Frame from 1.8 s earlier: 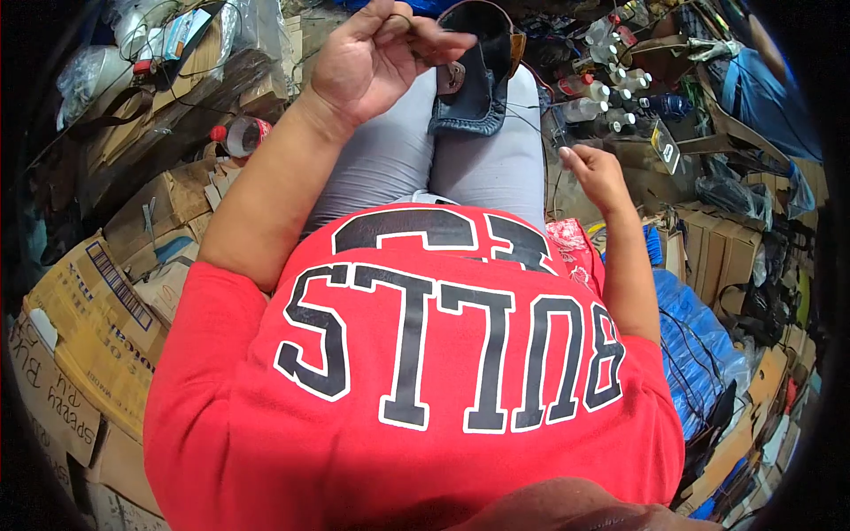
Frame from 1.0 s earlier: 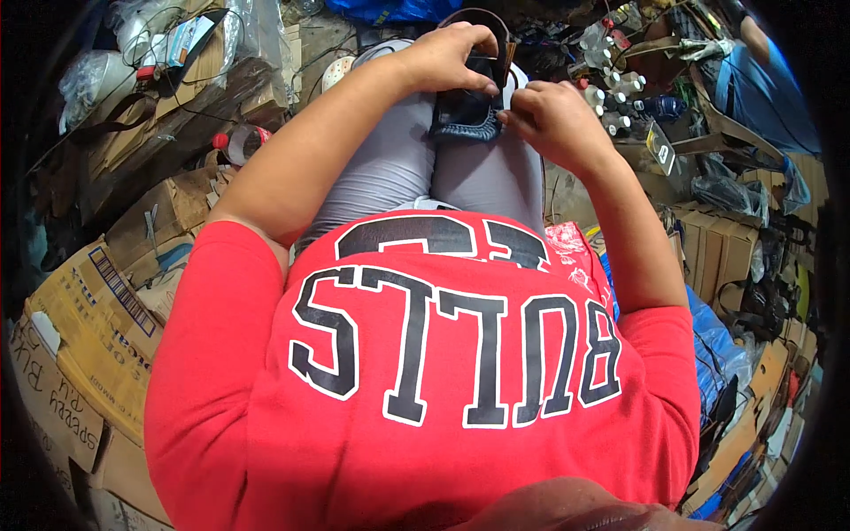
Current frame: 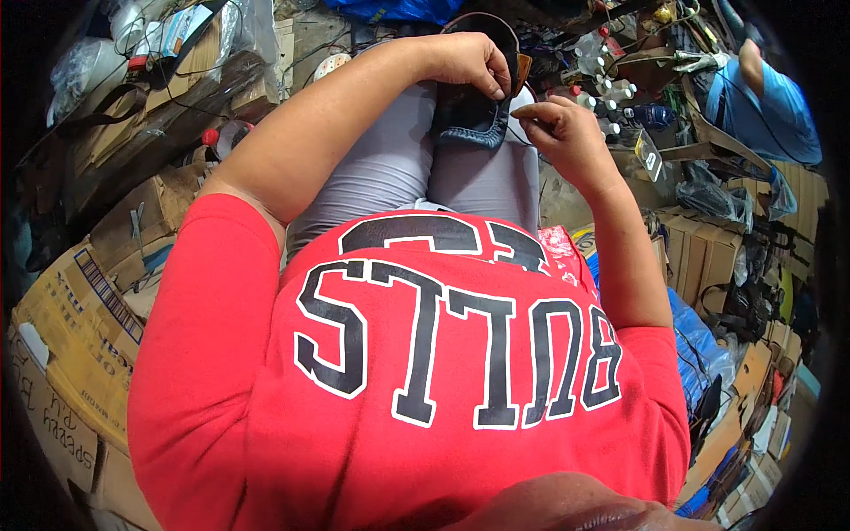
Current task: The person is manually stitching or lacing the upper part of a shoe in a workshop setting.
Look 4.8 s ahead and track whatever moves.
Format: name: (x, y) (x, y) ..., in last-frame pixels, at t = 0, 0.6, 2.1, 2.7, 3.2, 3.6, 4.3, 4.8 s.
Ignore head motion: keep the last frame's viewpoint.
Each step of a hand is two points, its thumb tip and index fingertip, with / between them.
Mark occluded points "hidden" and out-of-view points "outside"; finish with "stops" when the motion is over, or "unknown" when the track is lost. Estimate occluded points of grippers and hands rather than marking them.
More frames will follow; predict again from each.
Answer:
black and brown leather shoe upper: (474, 96) (472, 95) (482, 83) stops
metal sewing needle: (507, 113) hidden (481, 109) (479, 108) hidden hidden hidden hidden
left hand: (499, 101)/(503, 93) (483, 91)/(497, 82) (459, 101)/(476, 100) (453, 110)/(468, 101) (482, 105)/(468, 97) (459, 110)/(458, 101) (471, 109)/(470, 98) (459, 114)/(451, 106)
right hand: (526, 124)/(519, 114) (509, 120)/(507, 107) (530, 121)/(505, 109) (519, 127)/(505, 111) (522, 123)/(507, 109) (526, 116)/(510, 105) (507, 119)/(501, 104) (514, 120)/(518, 117)

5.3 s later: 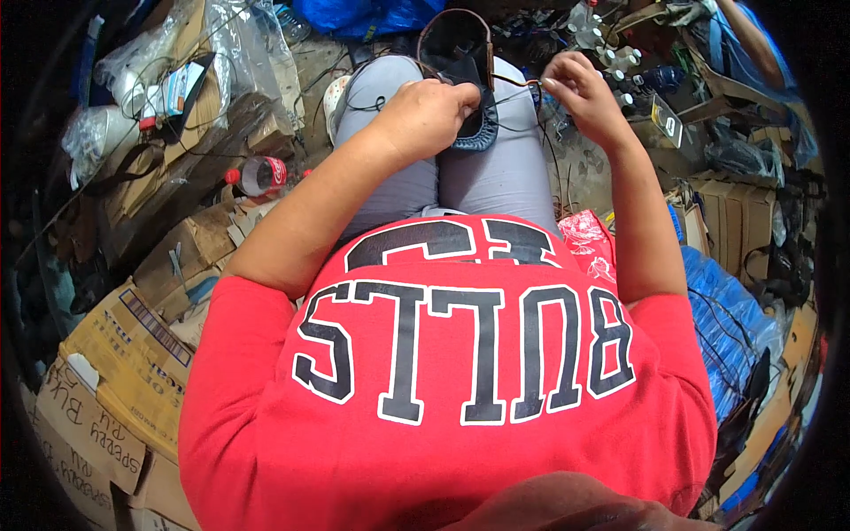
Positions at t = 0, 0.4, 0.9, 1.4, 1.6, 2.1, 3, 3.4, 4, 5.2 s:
black and brown leather shoe upper: (465, 77) (466, 76) (459, 85) (459, 85) (459, 85) (470, 83) (465, 91) (466, 95) (458, 85) (467, 85)
thin black stitching thread: (518, 127) (509, 126) (518, 110) (509, 119) (523, 117) (520, 116) hidden hidden (517, 105) (514, 115)
metal sewing needle: hidden hidden (337, 123) hidden hidden hidden hidden hidden hidden (529, 117)
metal sewing needle: (537, 82) hidden hidden hidden hidden (503, 94) hidden hidden hidden hidden
left hand: (467, 109)/(470, 104) (465, 109)/(464, 104) (344, 120)/(343, 117) (341, 111)/(358, 105) (66, 180)/(64, 163) (479, 95)/(478, 58) (467, 115)/(483, 105) (473, 93)/(479, 63) (369, 18)/(392, 29) (492, 75)/(484, 55)
right hand: (545, 87)/(547, 85) (528, 108)/(524, 100) (590, 109)/(587, 102) (557, 137)/(561, 140) (656, 184)/(663, 184) (520, 104)/(513, 93) (519, 123)/(501, 117) (502, 112)/(496, 106) (580, 134)/(574, 131) (534, 128)/(556, 134)

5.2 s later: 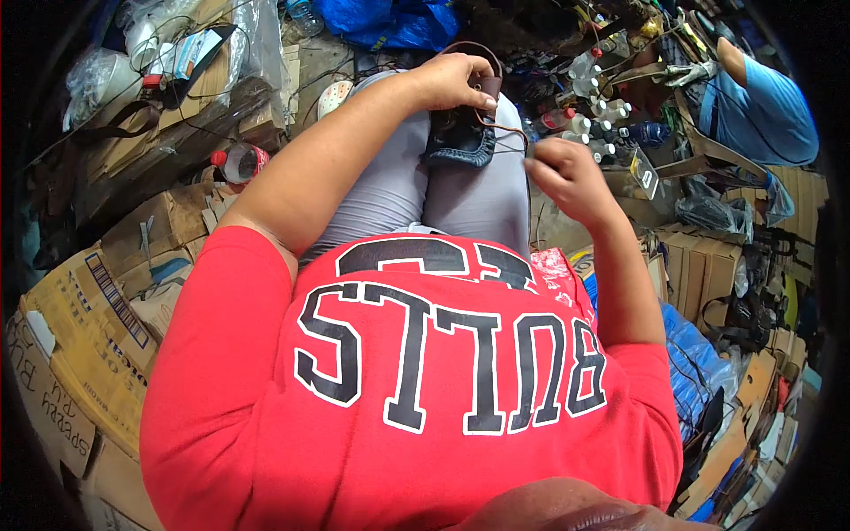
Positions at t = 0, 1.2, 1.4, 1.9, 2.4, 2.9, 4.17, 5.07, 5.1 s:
thin black stitching thread: (509, 149) hidden hidden hidden hidden hidden (534, 187) (507, 150) (506, 150)
metal sewing needle: (522, 153) hidden hidden hidden (471, 129) (477, 128) hidden hidden hidden
left hand: (493, 107)/(488, 86) (484, 123)/(497, 114) (482, 124)/(495, 113) (474, 126)/(486, 112) (430, 125)/(445, 123) (450, 125)/(464, 120) (460, 133)/(454, 125) (464, 129)/(468, 123) (462, 129)/(466, 123)
right hand: (525, 164)/(544, 172) (516, 138)/(509, 129) (513, 141)/(503, 131) (501, 142)/(497, 132) (506, 161)/(493, 138) (511, 138)/(495, 130) (499, 142)/(501, 139) (543, 122)/(547, 115) (532, 128)/(534, 120)

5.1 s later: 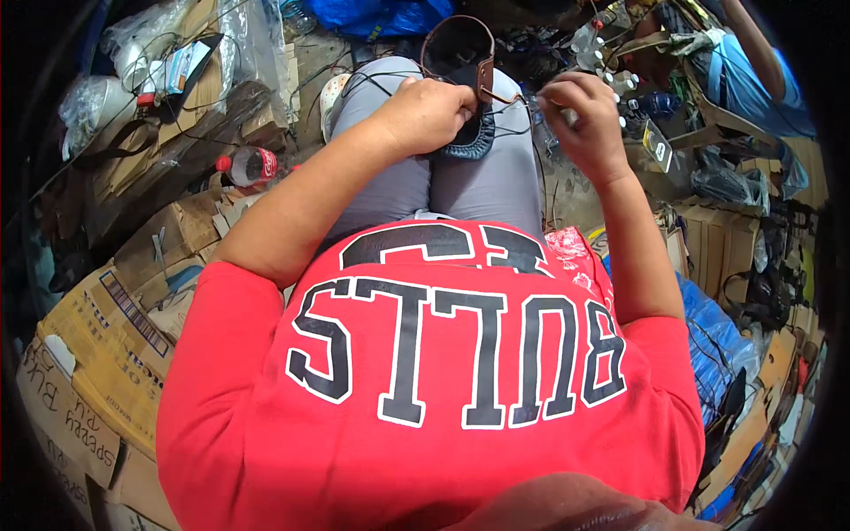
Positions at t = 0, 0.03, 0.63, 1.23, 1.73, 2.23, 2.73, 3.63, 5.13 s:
thin black stitching thread: (513, 130) (511, 130) (515, 110) (516, 122) (518, 131) hidden hidden (517, 114) (508, 138)
left hand: (465, 112)/(469, 106) (464, 112)/(467, 106) (364, 88)/(368, 85) (177, 123)/(171, 123) (470, 105)/(477, 57) (478, 114)/(484, 101) (463, 119)/(471, 111) (372, 8)/(403, 28) (503, 87)/(500, 84)
right hand: (546, 99)/(550, 91) (536, 105)/(537, 97) (588, 103)/(583, 100) (632, 186)/(632, 181) (521, 120)/(515, 110) (508, 121)/(505, 113) (511, 127)/(489, 122) (563, 146)/(559, 147) (523, 168)/(531, 170)

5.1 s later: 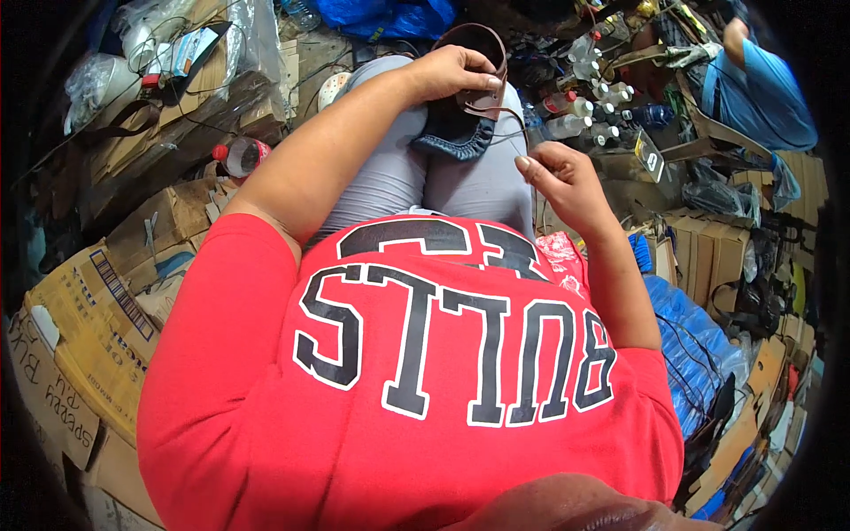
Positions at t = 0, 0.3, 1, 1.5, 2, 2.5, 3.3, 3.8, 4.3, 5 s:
thin black stitching thread: (505, 138) hidden hidden hidden hidden hidden (389, 88) hidden hidden hidden
left hand: (502, 91)/(500, 87) (460, 119)/(492, 91) (486, 119)/(495, 102) (485, 119)/(496, 104) (486, 121)/(497, 104) (477, 107)/(485, 86) (172, 85)/(180, 72) (408, 119)/(424, 114) (446, 115)/(461, 108) (449, 112)/(459, 109)
right hand: (518, 168)/(525, 171) (511, 152)/(505, 136) (516, 139)/(510, 128) (517, 137)/(509, 122) (521, 140)/(509, 128) (502, 131)/(498, 118) (516, 149)/(501, 128) (507, 153)/(492, 128) (518, 136)/(497, 123) (518, 136)/(497, 121)

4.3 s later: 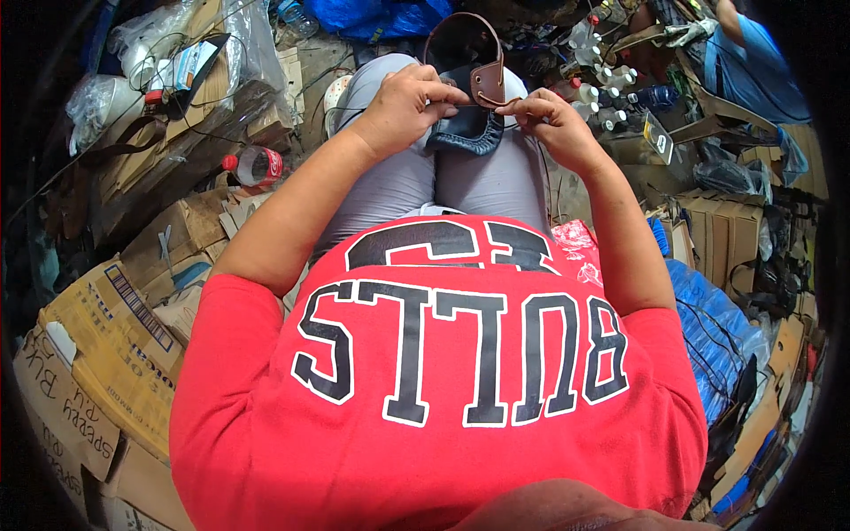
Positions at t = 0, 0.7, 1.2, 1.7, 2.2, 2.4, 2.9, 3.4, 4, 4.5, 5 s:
left hand: (449, 109)/(462, 101) (451, 106)/(461, 102) (452, 106)/(464, 102) (464, 111)/(474, 102) (473, 112)/(473, 96) (479, 111)/(478, 92) (446, 116)/(447, 105) (470, 110)/(474, 103) (470, 109)/(472, 103) (501, 117)/(476, 111) (495, 109)/(472, 103)
right hand: (522, 124)/(501, 113) (523, 124)/(500, 111) (524, 125)/(500, 112) (520, 127)/(502, 109) (509, 124)/(501, 102) (504, 116)/(498, 97) (512, 115)/(515, 114) (555, 111)/(556, 107) (522, 111)/(518, 101) (545, 124)/(548, 123) (528, 106)/(528, 100)

